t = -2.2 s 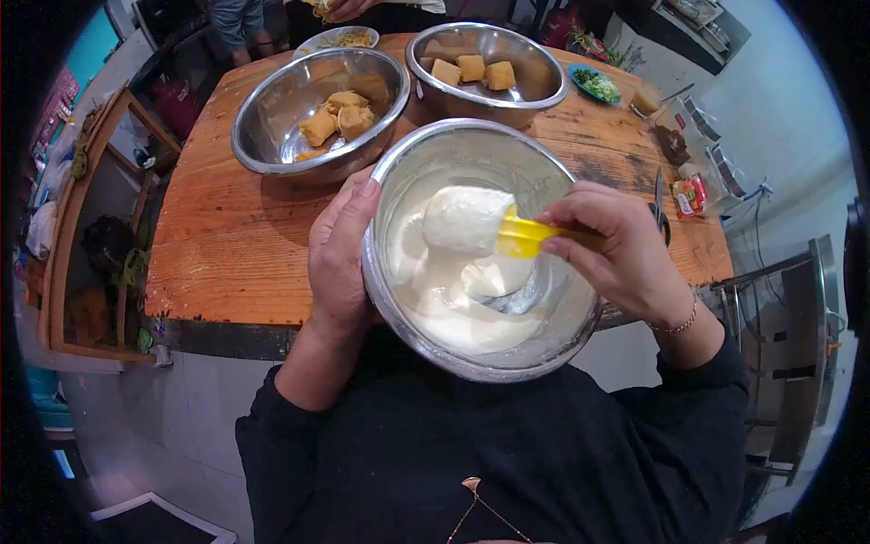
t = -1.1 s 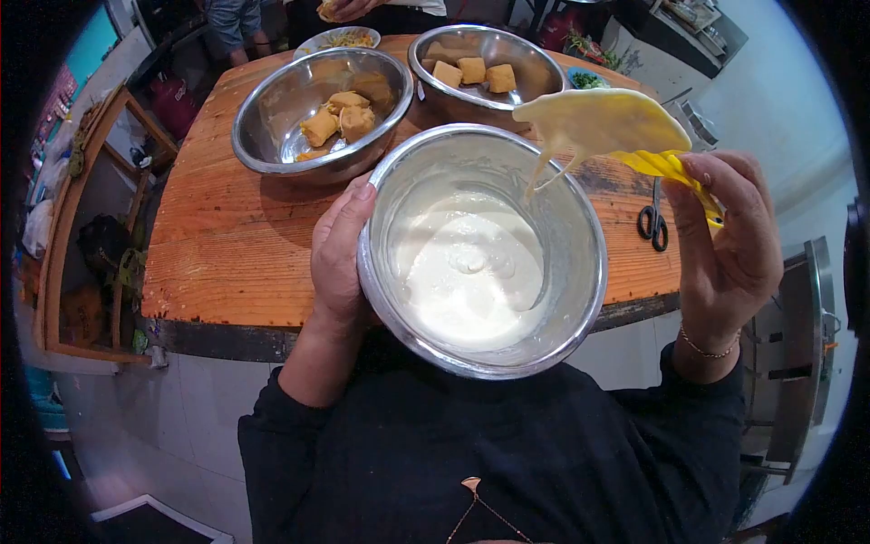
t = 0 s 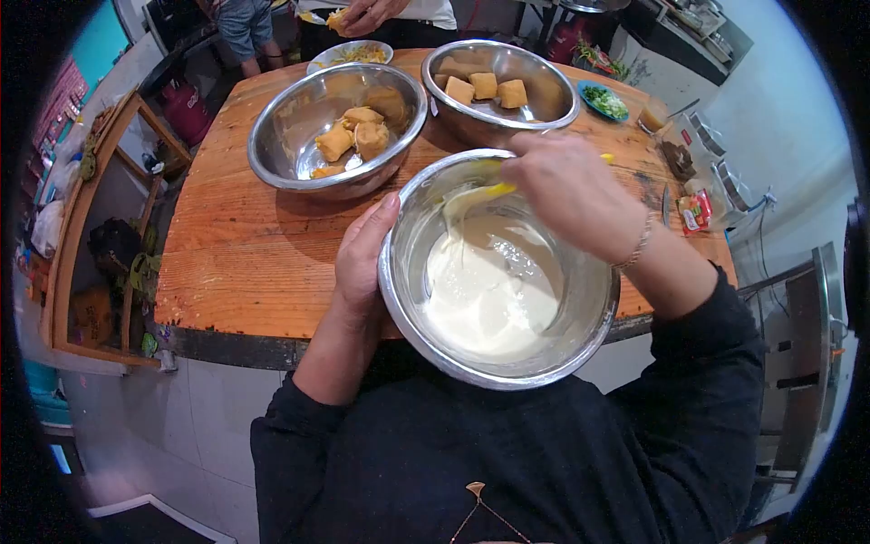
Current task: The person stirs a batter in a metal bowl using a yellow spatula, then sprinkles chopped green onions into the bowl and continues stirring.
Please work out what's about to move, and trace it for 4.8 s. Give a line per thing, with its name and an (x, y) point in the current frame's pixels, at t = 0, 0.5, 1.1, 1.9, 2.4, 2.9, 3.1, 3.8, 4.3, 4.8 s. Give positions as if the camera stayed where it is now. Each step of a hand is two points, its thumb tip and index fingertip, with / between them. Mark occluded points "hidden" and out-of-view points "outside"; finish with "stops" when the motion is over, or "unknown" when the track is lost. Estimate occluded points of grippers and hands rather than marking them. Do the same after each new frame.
yellow spatula: (506, 188) (538, 215) (513, 225) (521, 232) (530, 230) (534, 232) (534, 235) (527, 191) (524, 218) (524, 253)
right hand: (522, 192)/(517, 189) (561, 213)/(566, 215) (540, 221)/(539, 224) (545, 231)/(541, 221) (564, 228)/(545, 215) (567, 230)/(552, 215) (568, 233)/(553, 217) (548, 198)/(547, 194) (547, 217)/(548, 218) (547, 239)/(550, 240)

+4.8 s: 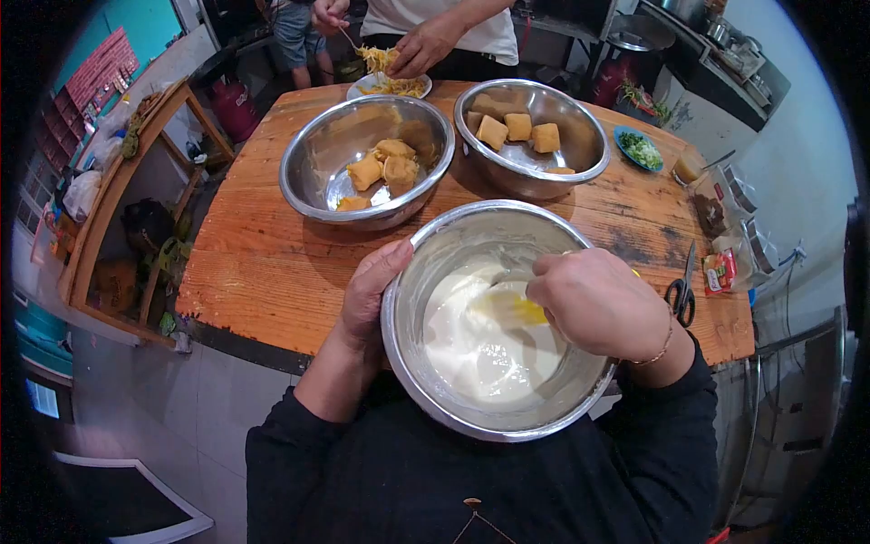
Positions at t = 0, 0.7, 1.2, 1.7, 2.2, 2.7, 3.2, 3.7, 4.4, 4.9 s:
yellow spatula: (527, 310) (541, 297) (539, 297) (554, 289) (546, 268) (522, 286) (514, 323) (545, 325) (534, 270) (513, 284)
left hand: (404, 239)/(442, 245) (405, 237)/(442, 242) (404, 235)/(441, 239) (402, 238)/(436, 243) (403, 242)/(439, 240) (405, 239)/(436, 246) (409, 248)/(431, 256) (412, 245)/(436, 252) (411, 250)/(424, 257) (410, 245)/(424, 255)
right hand: (552, 299)/(556, 299) (563, 288)/(566, 289) (565, 282)/(567, 283) (569, 284)/(576, 286) (561, 273)/(567, 275) (544, 292)/(546, 285) (544, 316)/(543, 314) (565, 306)/(569, 309) (564, 283)/(558, 274) (543, 299)/(555, 296)

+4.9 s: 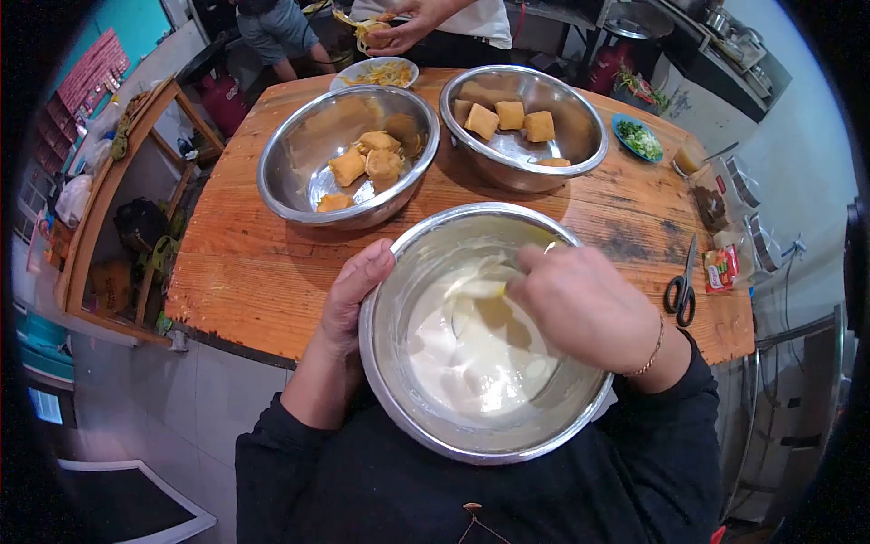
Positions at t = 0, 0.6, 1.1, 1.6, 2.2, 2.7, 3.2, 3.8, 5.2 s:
metal bowl of batter: (487, 333) (485, 334) (486, 335) (476, 339) (482, 340) (481, 348) (467, 358) stops
yellow spatula: (502, 288) (526, 321) (537, 279) (564, 233) (507, 341) (487, 383) (480, 319) (504, 353) (507, 356)
left hand: (389, 249)/(405, 258) (388, 246)/(401, 266) (388, 244)/(405, 261) (391, 243)/(413, 256) (389, 246)/(416, 255) (391, 245)/(422, 251) (382, 253)/(413, 261) (383, 259)/(398, 274) (383, 255)/(399, 271)
right hand: (534, 305)/(547, 301) (554, 321)/(567, 320) (565, 293)/(570, 295) (479, 305)/(483, 296) (527, 340)/(518, 330) (511, 397)/(512, 381) (508, 333)/(516, 332) (544, 365)/(534, 350) (535, 362)/(544, 362)

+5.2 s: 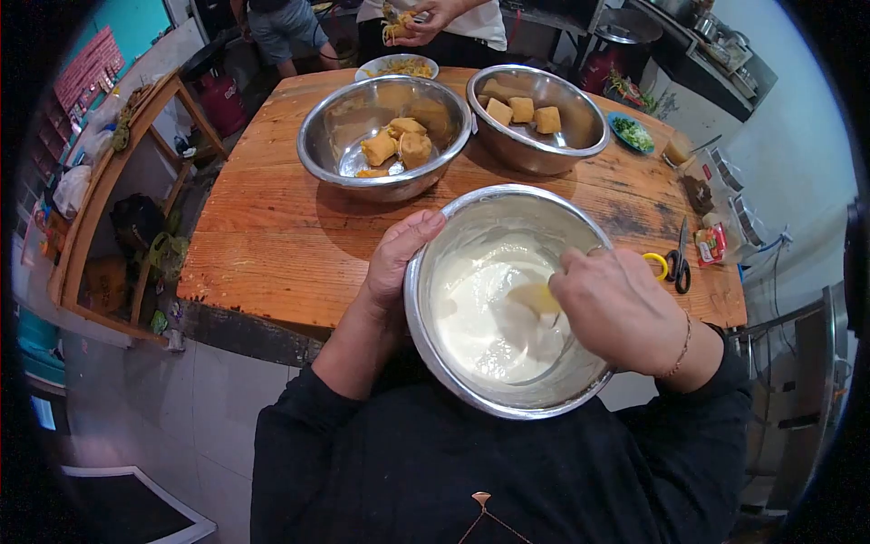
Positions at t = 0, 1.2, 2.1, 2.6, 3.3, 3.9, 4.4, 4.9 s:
metal bowl of batter: (514, 301) (517, 302) (515, 303) (515, 296) (518, 295) (518, 294) (520, 283) (523, 279)
yellow spatula: (549, 296) (547, 256) (527, 245) (574, 300) (554, 257) (546, 277) (565, 228) (541, 251)
left hand: (436, 212)/(449, 227) (438, 211)/(456, 225) (437, 210)/(446, 226) (436, 214)/(452, 224) (436, 212)/(447, 230) (437, 213)/(440, 232) (433, 208)/(437, 228) (427, 195)/(446, 217)
right hand: (575, 298)/(580, 301) (571, 261)/(575, 261) (548, 251)/(552, 250) (599, 294)/(601, 295) (575, 261)/(578, 261) (569, 272)/(568, 265) (582, 244)/(586, 243) (566, 258)/(566, 256)

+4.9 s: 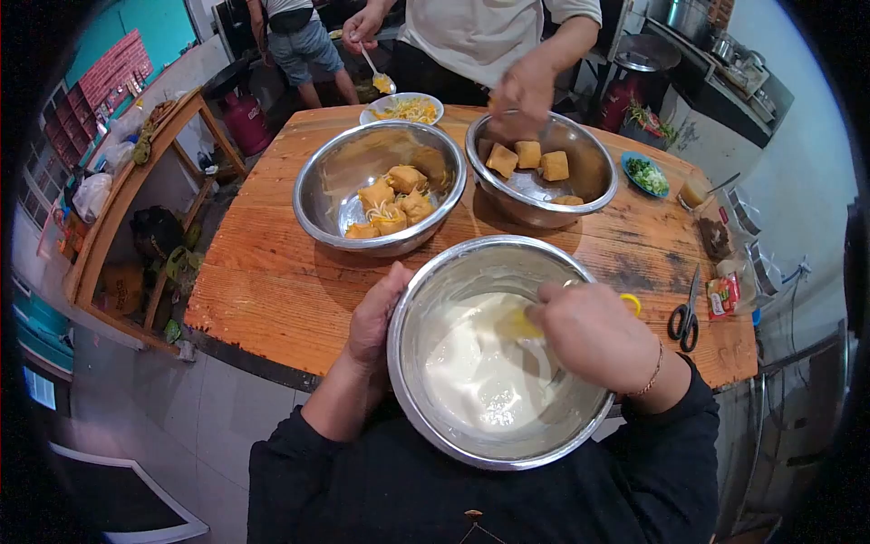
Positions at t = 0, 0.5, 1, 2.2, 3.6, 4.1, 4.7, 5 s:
yellow spatula: (525, 322) (530, 334) (526, 336) (536, 314) (536, 283) (526, 285) (504, 236) (563, 351)
metal bowl of stuffed tofu: (379, 186) (380, 186) (368, 215) (382, 193) stops
left hand: (406, 265)/(425, 287) (350, 248)/(364, 246) (289, 279)/(316, 261) (311, 256)/(335, 240) (368, 283)/(394, 292) (386, 301)/(412, 291) (416, 276)/(426, 279) (404, 269)/(415, 270)
right hand: (550, 332)/(553, 327) (557, 340)/(555, 331) (547, 347)/(549, 330) (566, 327)/(561, 316) (563, 296)/(562, 292) (542, 293)/(541, 290) (462, 326)/(469, 313) (595, 354)/(600, 351)

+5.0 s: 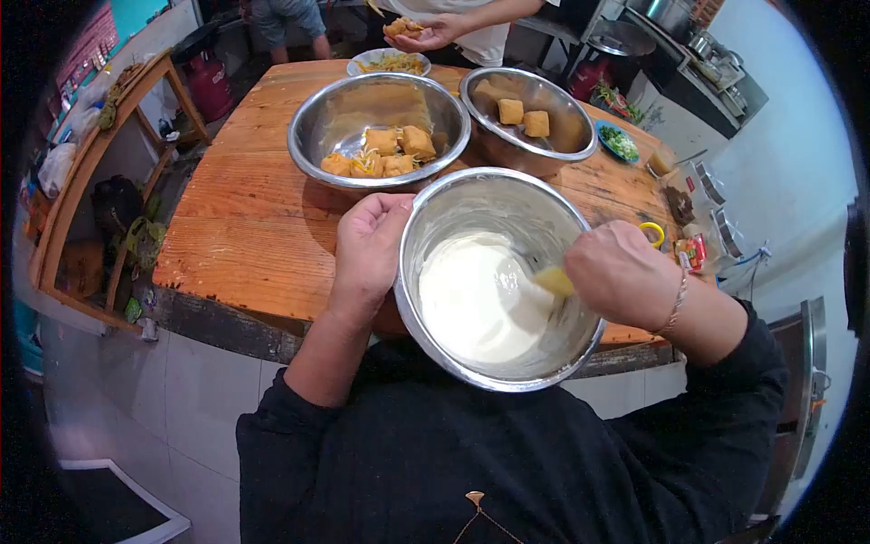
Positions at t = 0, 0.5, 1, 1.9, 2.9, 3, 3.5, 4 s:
yellow spatula: (563, 279) (561, 294) (553, 243) (568, 248) (537, 276) (532, 270) (487, 280) (527, 269)
left hand: (409, 197)/(417, 201) (389, 226)/(402, 229) (398, 242)/(412, 236) (400, 243)/(412, 233) (392, 240)/(404, 241) stops
right hand: (594, 280)/(596, 279) (572, 293)/(589, 289) (575, 248)/(561, 235) (595, 250)/(582, 242) (570, 276)/(558, 272) (570, 275)/(559, 269) (519, 274)/(514, 276) (559, 257)/(557, 260)

